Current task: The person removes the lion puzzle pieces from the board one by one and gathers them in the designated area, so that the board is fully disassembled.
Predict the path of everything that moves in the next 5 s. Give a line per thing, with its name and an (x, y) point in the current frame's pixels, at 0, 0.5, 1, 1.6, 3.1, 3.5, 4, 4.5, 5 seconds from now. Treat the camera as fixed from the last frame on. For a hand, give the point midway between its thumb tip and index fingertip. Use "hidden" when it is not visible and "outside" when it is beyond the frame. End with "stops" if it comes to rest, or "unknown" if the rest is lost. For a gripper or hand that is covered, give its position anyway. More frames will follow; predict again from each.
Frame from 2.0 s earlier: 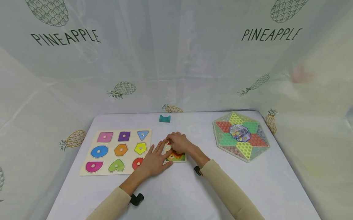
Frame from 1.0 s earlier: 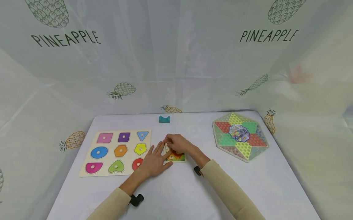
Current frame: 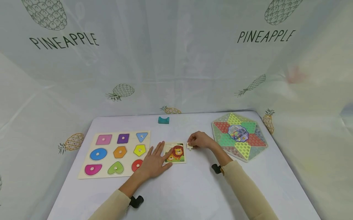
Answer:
right hand: (190, 146) (189, 146) (190, 146) (190, 146) (173, 147) stops

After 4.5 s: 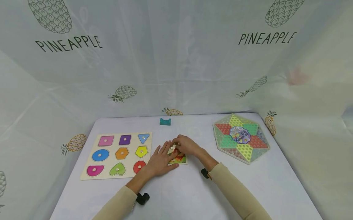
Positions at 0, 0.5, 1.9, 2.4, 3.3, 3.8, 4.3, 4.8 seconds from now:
cream jigsaw piece with brown mane corner: (175, 147) (175, 147) (197, 147) stops
right hand: (174, 147) (174, 147) (198, 147) (198, 147) (198, 147) (198, 147) (194, 144) (180, 152)

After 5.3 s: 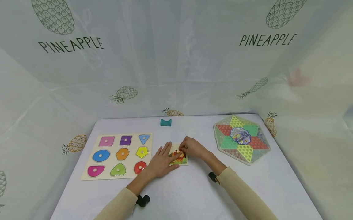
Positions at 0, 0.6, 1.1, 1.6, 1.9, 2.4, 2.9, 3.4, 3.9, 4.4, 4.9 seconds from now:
jigsaw corner piece with mane and dark foliage: (183, 149) (183, 149) (183, 147) (183, 146) (192, 145) (205, 147) stops
right hand: (181, 152) (181, 151) (181, 148) (183, 146) (191, 141) (205, 146) (206, 147) (206, 148) (206, 148) stops

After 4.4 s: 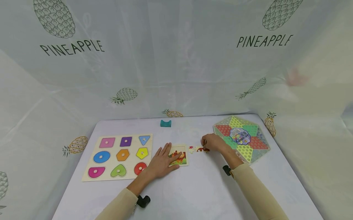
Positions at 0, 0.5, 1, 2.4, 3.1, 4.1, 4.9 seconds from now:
jigsaw edge piece with green foliage: hidden (170, 155) (170, 155) (171, 155) (174, 153) (188, 151) (192, 155)
right hand: (206, 148) (203, 147) (180, 151) (173, 155) (172, 157) (191, 150) (195, 157)

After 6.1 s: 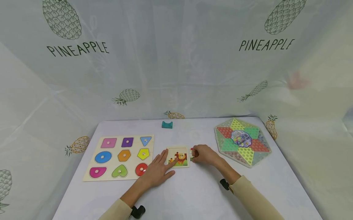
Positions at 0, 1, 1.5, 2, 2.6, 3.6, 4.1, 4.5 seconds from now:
right hand: (195, 161) (188, 156) (179, 154) stops

